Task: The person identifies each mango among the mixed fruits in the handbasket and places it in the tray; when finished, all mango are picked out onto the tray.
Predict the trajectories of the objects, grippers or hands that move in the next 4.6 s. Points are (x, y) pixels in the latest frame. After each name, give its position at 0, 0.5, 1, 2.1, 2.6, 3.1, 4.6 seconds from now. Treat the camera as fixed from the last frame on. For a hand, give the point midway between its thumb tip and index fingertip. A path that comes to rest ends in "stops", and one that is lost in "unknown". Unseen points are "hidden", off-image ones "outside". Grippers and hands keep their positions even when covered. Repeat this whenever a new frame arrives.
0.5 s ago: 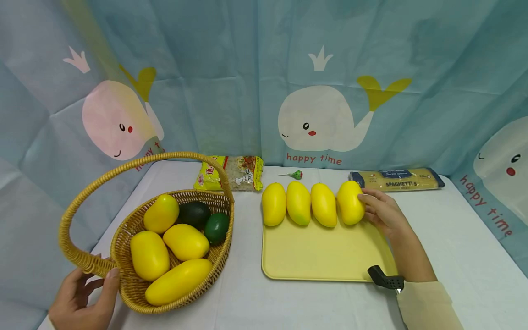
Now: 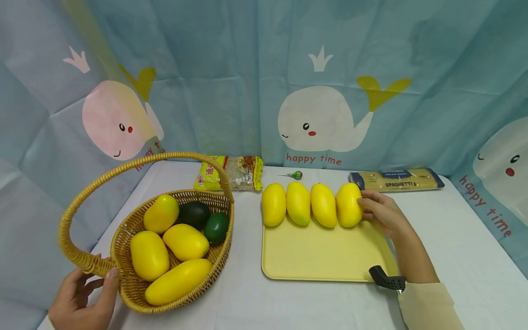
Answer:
right hand: (355, 195) (359, 193) (356, 193) (282, 192) (192, 207) (151, 214) (160, 196)

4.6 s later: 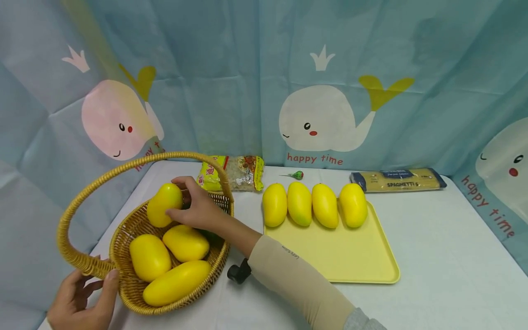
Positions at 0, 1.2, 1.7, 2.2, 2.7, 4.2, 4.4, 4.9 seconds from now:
yellow mango: (164, 204) (183, 217) (210, 220) (243, 223) (265, 235) (279, 252) stops
right hand: (161, 196) (185, 194) (214, 196) (246, 203) (266, 216) (279, 233) (281, 232) (270, 226)

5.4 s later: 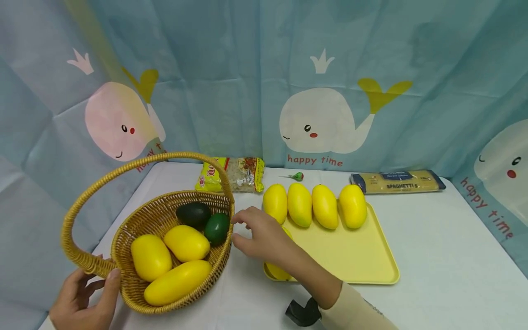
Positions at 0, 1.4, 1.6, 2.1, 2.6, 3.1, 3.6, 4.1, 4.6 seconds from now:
yellow mango: (186, 244) (179, 237) (178, 237) (175, 236) (171, 237) (169, 236) (175, 235) (186, 230) (208, 226)
right hand: (225, 232) (171, 239) (169, 237) (169, 237) (170, 238) (168, 239) (175, 234) (193, 228) (213, 226)

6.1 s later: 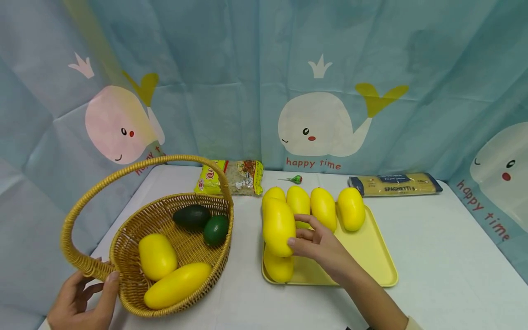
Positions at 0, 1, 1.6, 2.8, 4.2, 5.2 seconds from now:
yellow mango: (279, 227) (307, 251) stops
right hand: (286, 230) (312, 248) (313, 250) (208, 234) (141, 253) (153, 245)

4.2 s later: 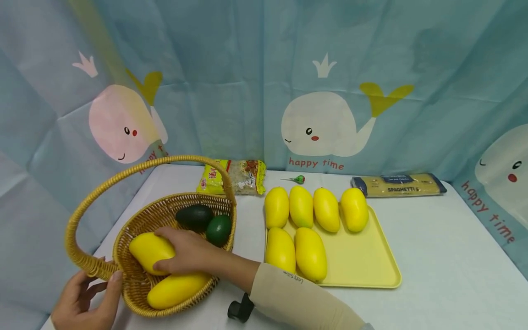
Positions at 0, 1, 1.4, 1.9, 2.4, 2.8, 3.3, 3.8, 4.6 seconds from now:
yellow mango: (153, 253) (160, 248) (168, 248) (179, 252) (210, 251) (238, 245) (288, 233) (337, 227) (343, 253)
right hand: (144, 252) (156, 245) (166, 244) (180, 248) (211, 246) (240, 242) (290, 231) (340, 225) (343, 248)

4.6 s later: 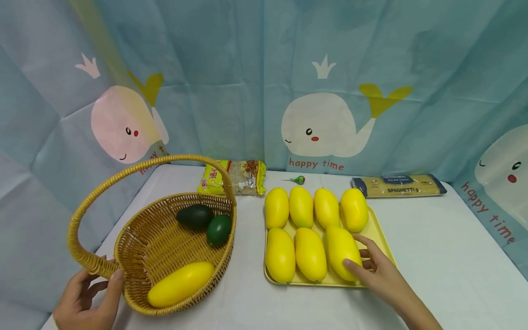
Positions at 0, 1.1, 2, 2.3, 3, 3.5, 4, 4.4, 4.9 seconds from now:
yellow mango: (181, 284) (181, 284) (173, 284) (166, 272) (172, 279) (168, 260) (175, 242) (188, 241) (208, 239)
right hand: (343, 248) (332, 238) (168, 273) (161, 276) (160, 275) (157, 254) (166, 234) (180, 232) (203, 229)

